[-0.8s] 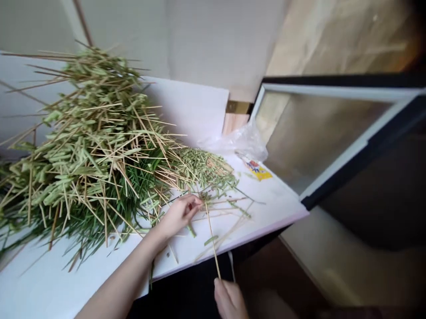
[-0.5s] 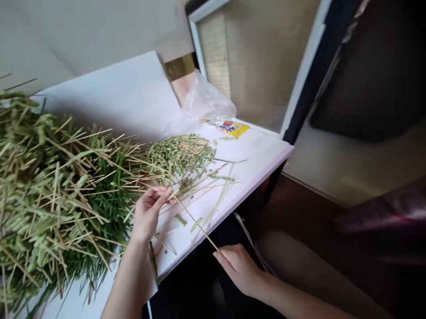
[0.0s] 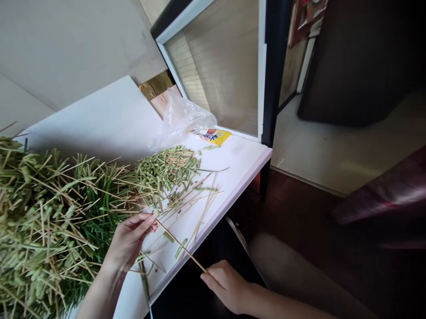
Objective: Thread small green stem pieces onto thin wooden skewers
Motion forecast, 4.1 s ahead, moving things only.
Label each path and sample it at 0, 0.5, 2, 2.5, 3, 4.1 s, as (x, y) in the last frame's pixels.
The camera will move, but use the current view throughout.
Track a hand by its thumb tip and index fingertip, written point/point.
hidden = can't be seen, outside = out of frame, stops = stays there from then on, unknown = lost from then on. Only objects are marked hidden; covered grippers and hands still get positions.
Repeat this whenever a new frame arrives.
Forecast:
thin wooden skewer: (182, 247) (184, 244) hidden hidden hidden (191, 252)
small green stem piece: (154, 216) (183, 236) hidden hidden hidden (184, 242)
small green stem piece: hidden hidden hidden hidden (142, 226) (156, 225)
left hand: (155, 218)/(154, 217) (183, 237)/(180, 237) (159, 158)/(160, 159) (154, 167)/(155, 168) (138, 225)/(141, 222) (151, 227)/(155, 234)

